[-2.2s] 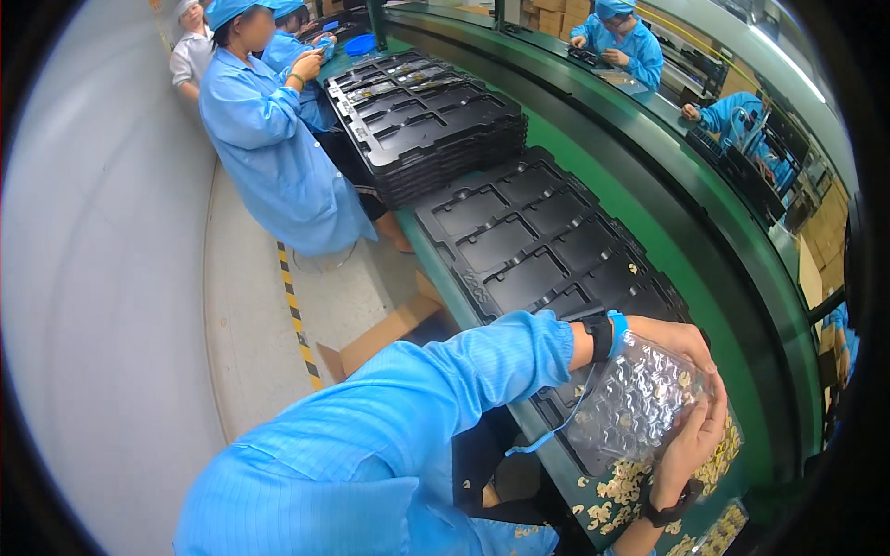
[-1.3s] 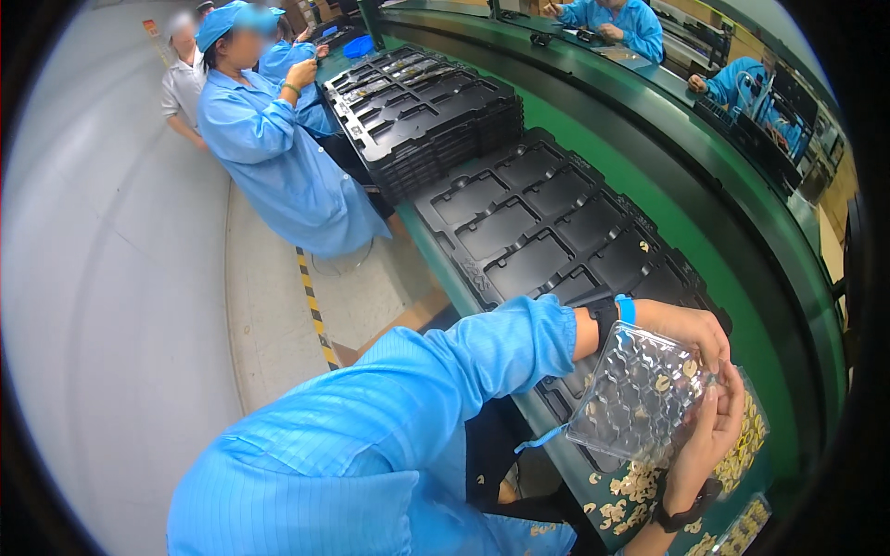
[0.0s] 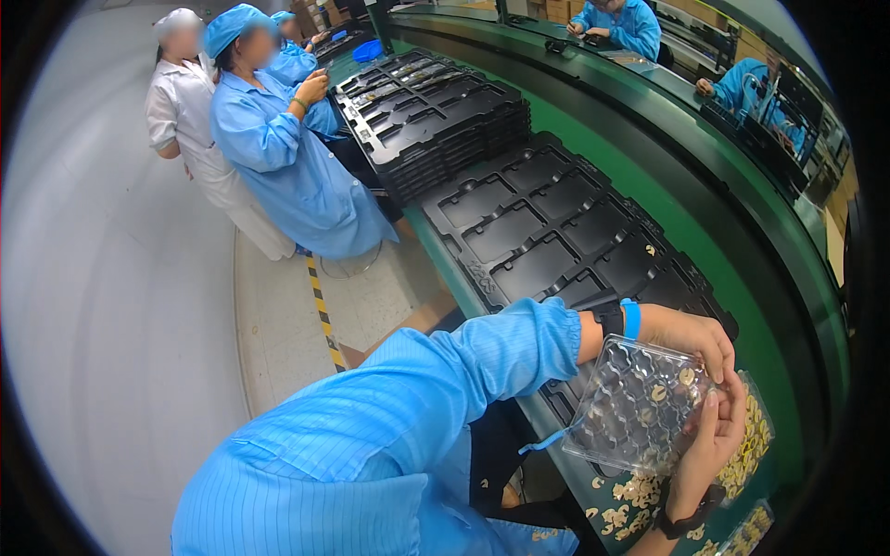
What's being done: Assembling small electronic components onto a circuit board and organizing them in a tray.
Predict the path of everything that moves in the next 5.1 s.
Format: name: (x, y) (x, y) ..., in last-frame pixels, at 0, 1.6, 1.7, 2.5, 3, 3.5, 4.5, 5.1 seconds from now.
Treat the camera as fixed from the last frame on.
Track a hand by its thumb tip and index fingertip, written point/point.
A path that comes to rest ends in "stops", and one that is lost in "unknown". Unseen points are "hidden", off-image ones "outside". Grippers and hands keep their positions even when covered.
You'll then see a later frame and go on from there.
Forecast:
left hand: (717, 383)/(722, 388) (717, 385)/(715, 389) (717, 385)/(716, 388) (719, 385)/(716, 389) (717, 386)/(716, 388) (716, 396)/(716, 393) (709, 408)/(712, 398) (707, 413)/(713, 401)
right hand: (715, 394)/(727, 369) (710, 396)/(723, 369) (710, 396)/(722, 370) (709, 396)/(721, 370) (712, 393)/(723, 367) (712, 394)/(723, 369) (696, 398)/(717, 368) (704, 397)/(717, 374)

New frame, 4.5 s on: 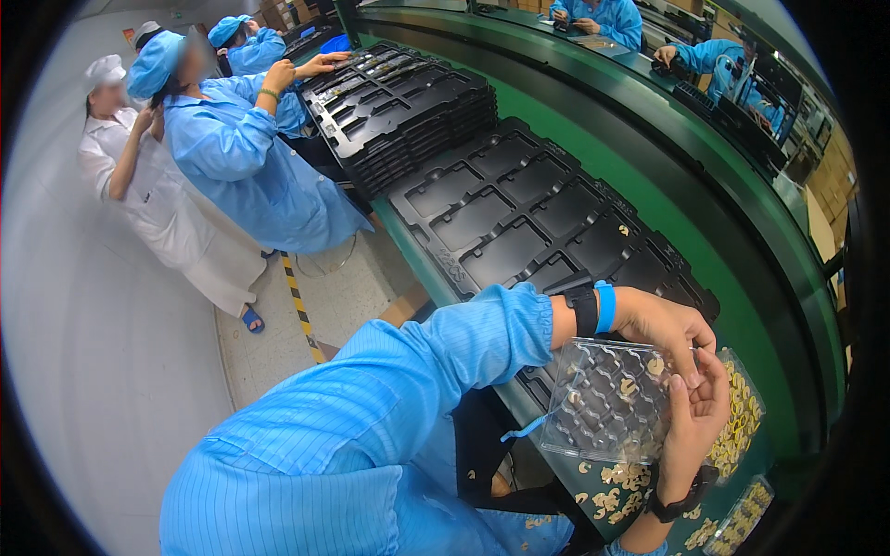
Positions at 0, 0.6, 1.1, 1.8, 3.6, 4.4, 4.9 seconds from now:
clear plastic blister tray: (612, 400) (613, 404) (617, 402) (622, 398) (619, 392) (605, 531) outside
left hand: (692, 389)/(695, 378) (691, 393)/(696, 381) (690, 383)/(702, 380) (696, 379)/(700, 376) (707, 363)/(705, 372) (720, 312)/(717, 320) (723, 310)/(720, 317)
right hand: (679, 379)/(699, 348) (687, 377)/(699, 353) (698, 378)/(711, 354) (702, 377)/(708, 363) (697, 378)/(699, 375) unknown

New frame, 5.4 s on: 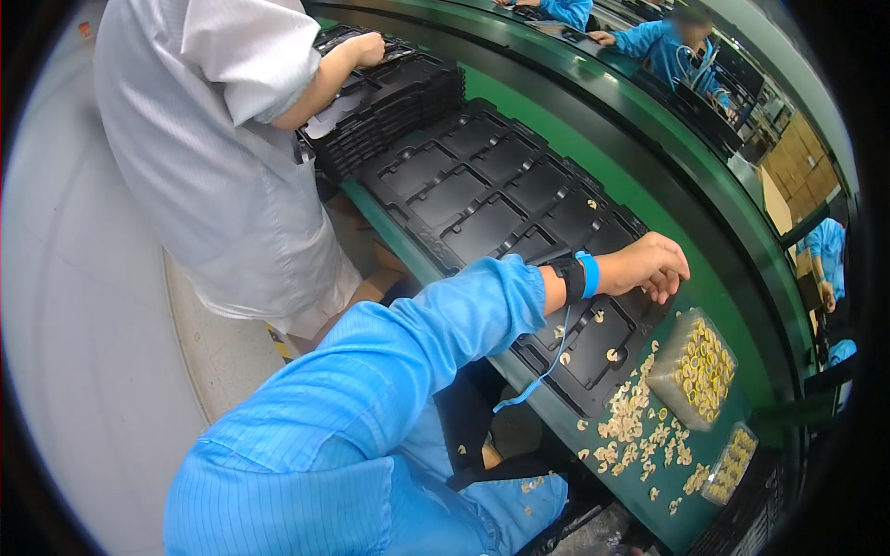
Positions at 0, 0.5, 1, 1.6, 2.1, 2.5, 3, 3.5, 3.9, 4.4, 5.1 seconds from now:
clear plastic blister tray: (601, 538) (595, 534) (597, 535) (597, 536) (597, 536) (591, 538) (580, 543) (578, 532) (582, 538) (606, 553) (606, 553)
left hand: (686, 271)/(683, 279) (684, 275)/(682, 281) (686, 278)/(681, 284) (684, 278)/(680, 286) (683, 282)/(679, 289) (686, 339)/(688, 336) (604, 540)/(609, 535) (472, 539)/(478, 534) (472, 531)/(479, 526) (538, 526)/(551, 522) (614, 462)/(624, 456)
right hand: outside/(631, 549) (587, 547)/(611, 541) (566, 543)/(575, 539) (599, 552)/(601, 555) outside (564, 540)/(567, 545) outside (545, 539)/(556, 541) (551, 548)/(562, 545) (655, 428)/(662, 428) (652, 426)/(660, 426)

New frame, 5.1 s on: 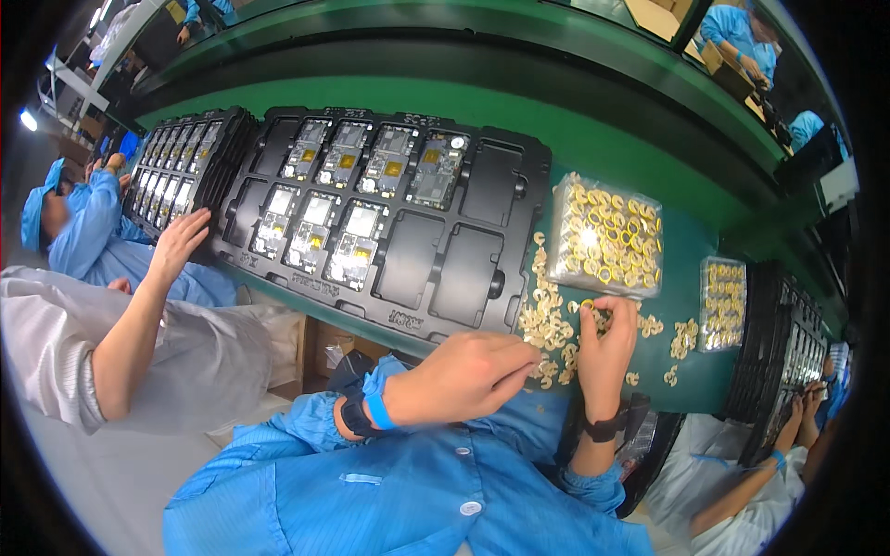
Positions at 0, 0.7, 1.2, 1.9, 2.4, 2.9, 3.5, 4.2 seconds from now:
yellow-rimmed coin cell battery: (588, 304) (591, 305) (565, 332) (523, 338) (513, 345) (510, 344) (508, 348) (540, 329)
left hand: (525, 370)/(534, 361) (494, 375)/(504, 366) (525, 343)/(529, 327) (509, 336)/(519, 335) (504, 342)/(511, 336) (509, 360)/(515, 333) (498, 355)/(517, 333) (420, 175)/(410, 171)
right hand: (591, 312)/(600, 308) (594, 312)/(599, 299) (565, 335)/(576, 312) (525, 350)/(531, 338) (526, 356)/(524, 345) (518, 357)/(520, 348) (581, 333)/(583, 337) (550, 330)/(547, 330)

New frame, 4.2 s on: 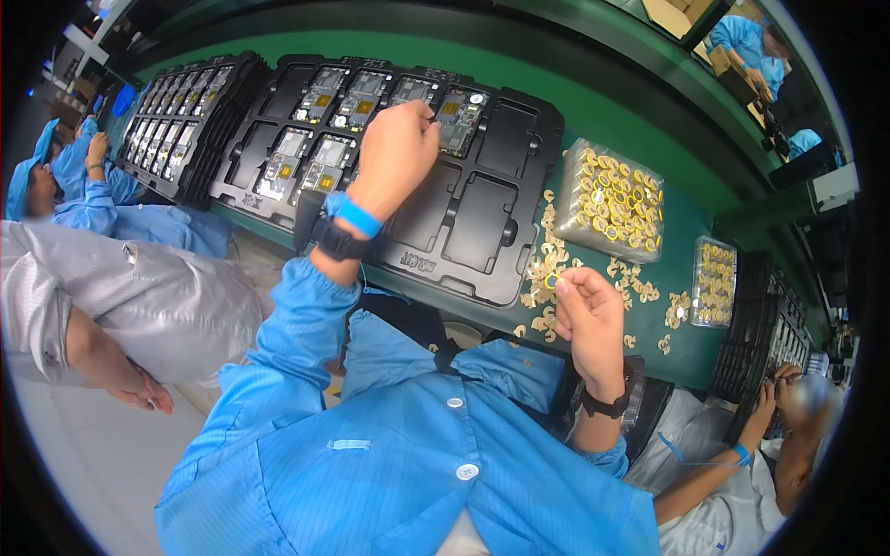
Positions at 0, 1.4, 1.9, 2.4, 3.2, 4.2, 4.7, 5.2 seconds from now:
yellow-rimmed coin cell battery: (552, 281) (565, 300) (527, 319) (524, 291) (499, 296) (497, 283) (490, 292) (492, 293)
small circuit board: (458, 121) (492, 121) (520, 301) (532, 238) (530, 241) (524, 238) (510, 256) (515, 248)
left hand: (439, 125)/(428, 120) (476, 153)/(474, 88) (468, 297)/(551, 276) (495, 298)/(507, 264) (480, 292)/(500, 260) (490, 298)/(499, 249) (483, 287)/(492, 249) (488, 291)/(495, 255)
right hand: (560, 283)/(557, 283) (570, 300)/(568, 296) (533, 318)/(530, 313) (534, 296)/(533, 285) (513, 301)/(517, 295) (510, 296)/(517, 287) (524, 309)/(508, 286) (519, 310)/(508, 292)

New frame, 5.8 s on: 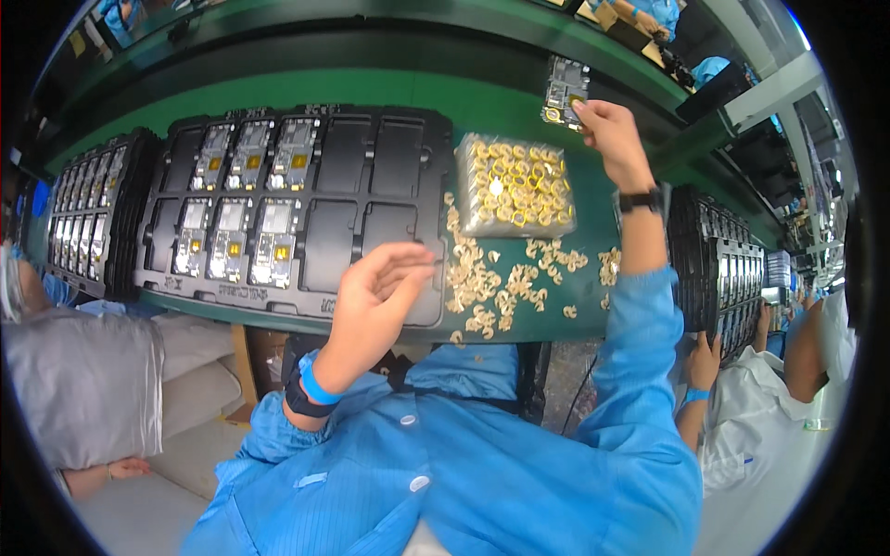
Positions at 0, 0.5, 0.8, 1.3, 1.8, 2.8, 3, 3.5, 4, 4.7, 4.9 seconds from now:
small circuit board: (565, 92) (549, 104) (570, 136) stops
yellow-rimmed coin cell battery: hidden hidden (537, 184) (484, 259) (441, 300) (417, 295) (420, 291) (422, 297) (425, 301) (411, 324) (418, 321)
left hand: (426, 276)/(428, 251) (408, 293)/(408, 266) (407, 293)/(409, 268) (436, 297)/(441, 269) (430, 313)/(439, 296) (405, 295)/(408, 280) (409, 296)/(409, 278) (414, 301)/(420, 294) (422, 311)/(428, 295) (410, 335)/(412, 309) (412, 333)/(419, 307)
right hand: (573, 104)/(576, 121) (557, 114)/(563, 112) (542, 192)/(542, 181) (491, 263)/(482, 250) (453, 302)/(447, 284) (432, 313)/(433, 304) (428, 310)/(431, 300) (438, 306)/(433, 296) (433, 314)/(434, 310) (496, 293)/(501, 298) (489, 298)/(489, 297)

